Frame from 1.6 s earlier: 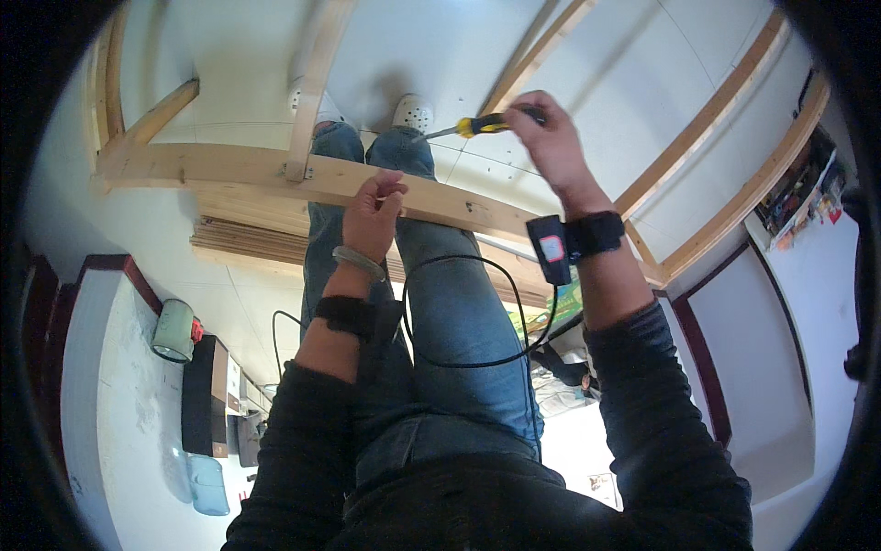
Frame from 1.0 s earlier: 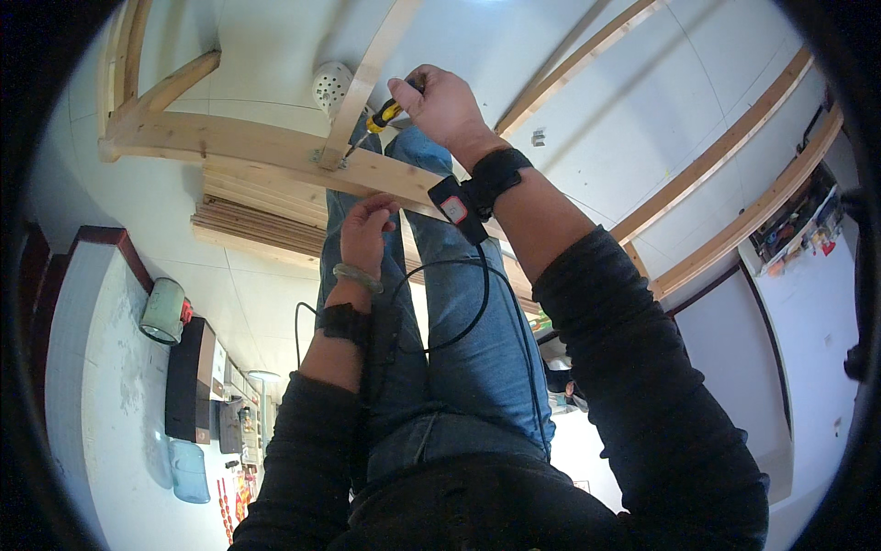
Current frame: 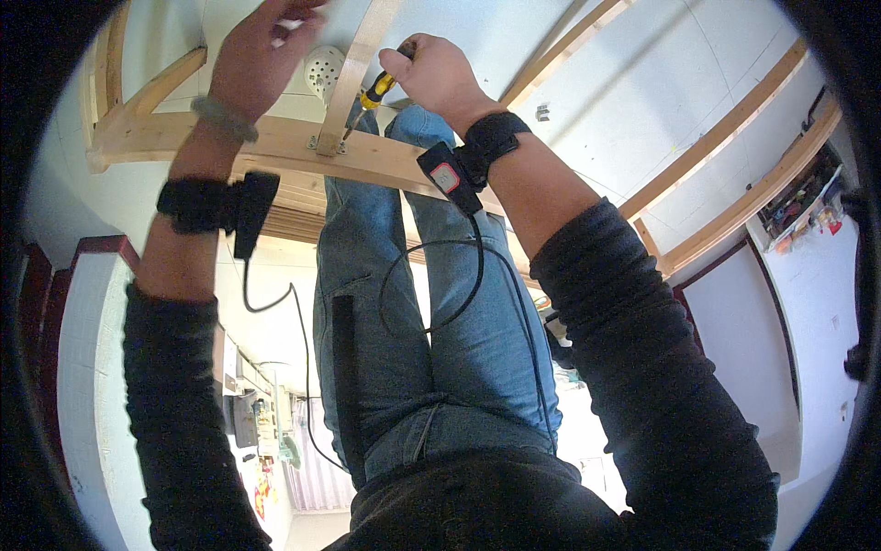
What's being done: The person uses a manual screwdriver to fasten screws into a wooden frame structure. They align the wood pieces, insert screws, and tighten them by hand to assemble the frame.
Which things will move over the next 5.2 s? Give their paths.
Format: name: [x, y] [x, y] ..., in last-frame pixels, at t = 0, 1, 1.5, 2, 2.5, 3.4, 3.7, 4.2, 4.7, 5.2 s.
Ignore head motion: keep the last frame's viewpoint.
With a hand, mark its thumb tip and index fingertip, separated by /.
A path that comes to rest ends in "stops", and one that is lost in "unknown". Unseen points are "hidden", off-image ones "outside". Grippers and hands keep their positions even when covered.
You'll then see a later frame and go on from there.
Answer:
yellow and black screwdriver: [373, 96] [370, 99] [379, 100] [383, 101] [398, 106] [397, 101] [394, 99] [387, 96] [389, 102] [382, 106]
left hand: [315, 22]/[315, 5] [394, 42]/[407, 35] [398, 43]/[411, 32] [404, 42]/[417, 32] [411, 41]/[422, 31] [413, 40]/[424, 31] [418, 40]/[425, 31] [421, 39]/[418, 35] [432, 60]/[418, 55] [396, 59]/[381, 50]
right hand: [379, 58]/[405, 64] [370, 57]/[395, 59] [382, 62]/[406, 69] [386, 61]/[411, 68] [421, 67]/[435, 83] [417, 59]/[436, 77] [408, 58]/[422, 74] [376, 65]/[390, 68] [376, 74]/[392, 64] [376, 87]/[381, 83]

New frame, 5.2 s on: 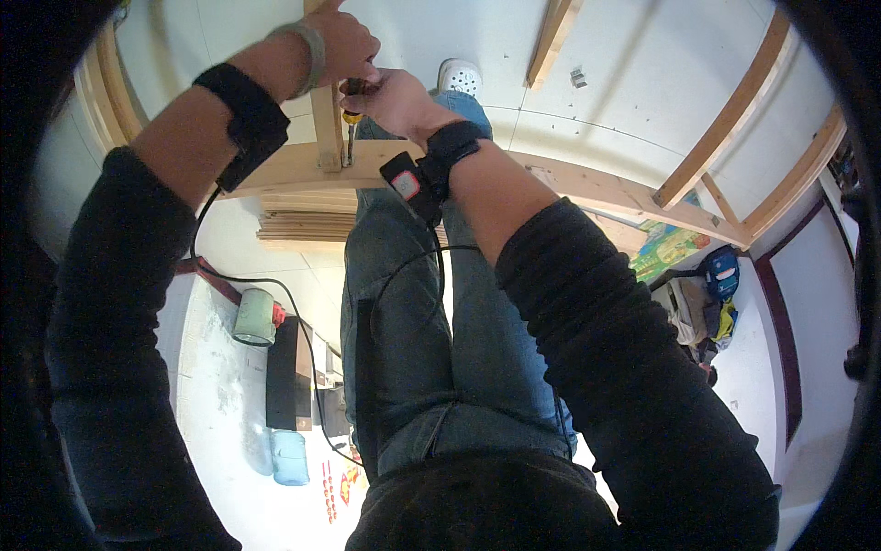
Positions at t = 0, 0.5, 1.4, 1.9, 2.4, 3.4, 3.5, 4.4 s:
yellow and black screwdriver: [352, 117] [371, 115] [348, 104] [341, 109] [339, 110] [350, 106] [351, 105] [360, 105]
left hand: [345, 72]/[330, 68] [361, 56]/[373, 52] [350, 69]/[357, 55] [349, 60]/[345, 42] [349, 61]/[349, 52] [345, 61]/[363, 50] [337, 56]/[362, 52] [370, 68]/[354, 51]
right hand: [340, 102]/[351, 95] [364, 96]/[380, 94] [347, 99]/[359, 81] [337, 89]/[357, 85] [332, 94]/[342, 89] [349, 86]/[358, 80] [354, 85]/[359, 81] [350, 82]/[371, 82]

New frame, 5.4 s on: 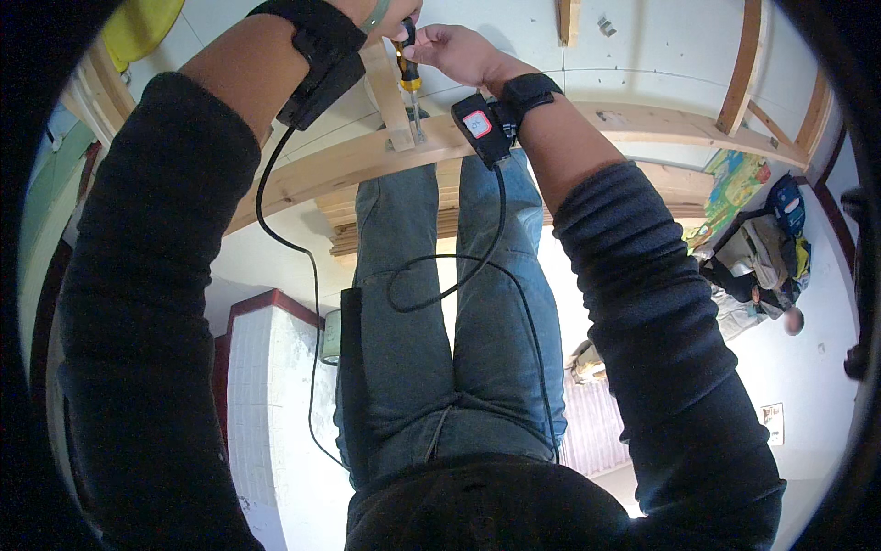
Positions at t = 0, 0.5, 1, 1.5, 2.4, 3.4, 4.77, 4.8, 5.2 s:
yellow and black screwdriver: [410, 81] [417, 79] [419, 79] [421, 81] [426, 79] [423, 78] [701, 168] [699, 167] [739, 181]
left hand: [398, 29]/[388, 27] [419, 34]/[404, 22] [423, 37]/[407, 28] [424, 38]/[405, 26] [441, 34]/[451, 9] [403, 33]/[425, 16] [685, 172]/[674, 169] [689, 175]/[680, 169] [703, 173]/[695, 170]
right hand: [398, 54]/[412, 59] [397, 61]/[419, 62] [399, 64]/[411, 60] [410, 68]/[426, 64] [407, 70]/[412, 65] [402, 71]/[402, 62] [722, 160]/[713, 153] [722, 161]/[714, 154] [765, 182]/[759, 177]

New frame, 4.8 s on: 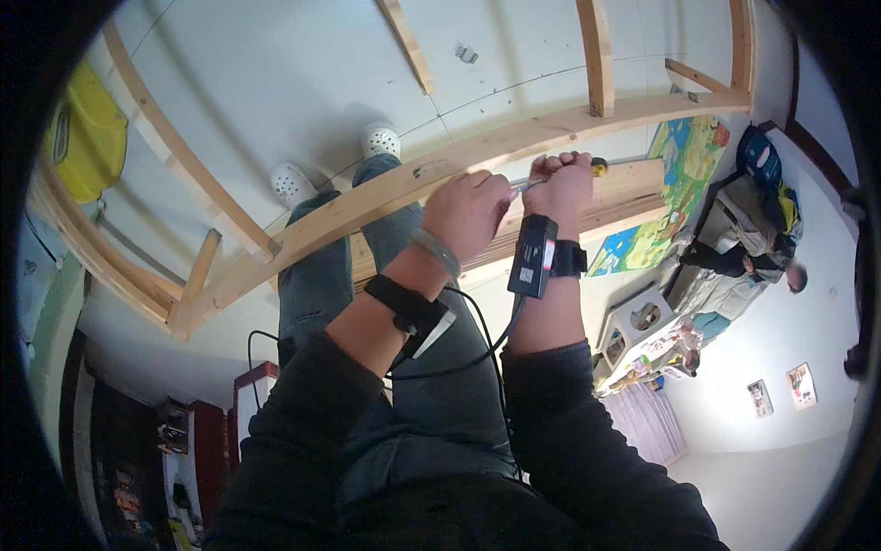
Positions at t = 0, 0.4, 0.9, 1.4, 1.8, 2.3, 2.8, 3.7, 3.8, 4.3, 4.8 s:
yellow and black screwdriver: [557, 174] [585, 175] [644, 192] [628, 203] [546, 168] [201, 237] [235, 222] [224, 226] [221, 234] [237, 251] [215, 294]
left hand: [510, 198]/[498, 196] [507, 195]/[503, 193] [466, 157]/[456, 176] [459, 149]/[458, 133] [300, 201]/[299, 190] [182, 262]/[183, 250] [243, 241]/[245, 223] [253, 241]/[252, 226] [250, 244]/[249, 228] [230, 243]/[238, 246] [199, 293]/[176, 280]
right hand: [587, 154]/[572, 151] [633, 157]/[613, 157] [706, 179]/[690, 187] [674, 185]/[664, 188] [603, 137]/[569, 130] [191, 238]/[204, 204] [217, 241]/[225, 208] [205, 244]/[199, 215] [205, 253]/[197, 225] [202, 202]/[210, 195] [230, 289]/[236, 282]

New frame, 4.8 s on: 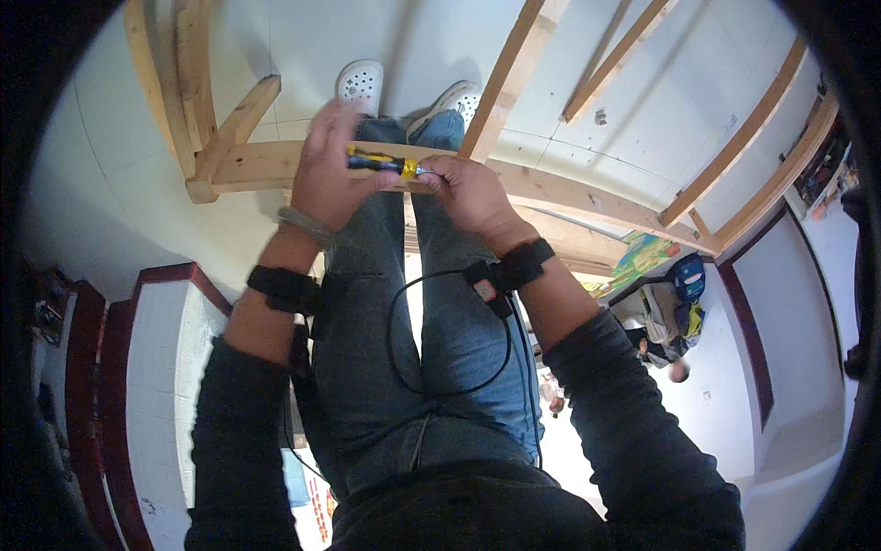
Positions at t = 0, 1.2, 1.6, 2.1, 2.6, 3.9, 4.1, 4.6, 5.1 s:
yellow and black screwdriver: [403, 167] [399, 153] [399, 153] [398, 152] [398, 152] [408, 141] [406, 141] [405, 145] [408, 135]
left hand: [388, 149]/[361, 104] [381, 159]/[388, 141] [379, 158]/[386, 142] [378, 157]/[387, 140] [380, 156]/[387, 140] [381, 132]/[387, 119] [373, 131]/[373, 123] [371, 140]/[359, 137] [383, 114]/[380, 100]
right hand: [424, 174]/[421, 170] [472, 166]/[476, 152] [468, 169]/[475, 154] [466, 170]/[476, 151] [464, 170]/[475, 151] [475, 162]/[485, 148] [488, 162]/[493, 154] [489, 162]/[492, 153] [480, 121]/[471, 121]

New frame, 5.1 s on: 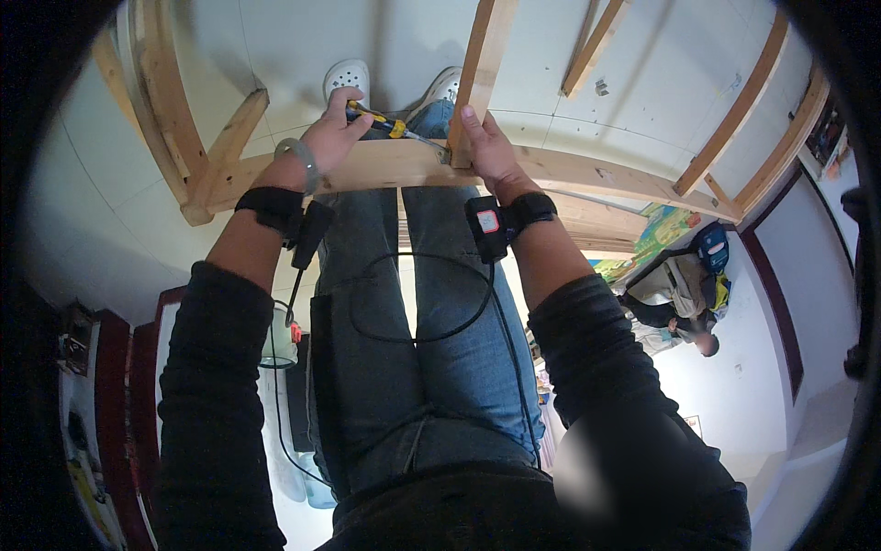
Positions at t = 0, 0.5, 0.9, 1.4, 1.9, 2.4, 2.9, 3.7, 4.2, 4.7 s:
yellow and black screwdriver: [394, 128] [388, 129] [378, 150] [381, 139] stops
left hand: [364, 111]/[360, 98] [351, 108]/[348, 107] [342, 126]/[328, 140] [336, 121]/[331, 135] [342, 119]/[330, 126] [346, 122]/[338, 114] [345, 139]/[335, 130] [340, 111]/[325, 117] [344, 113]/[323, 132] [342, 122]/[335, 126]

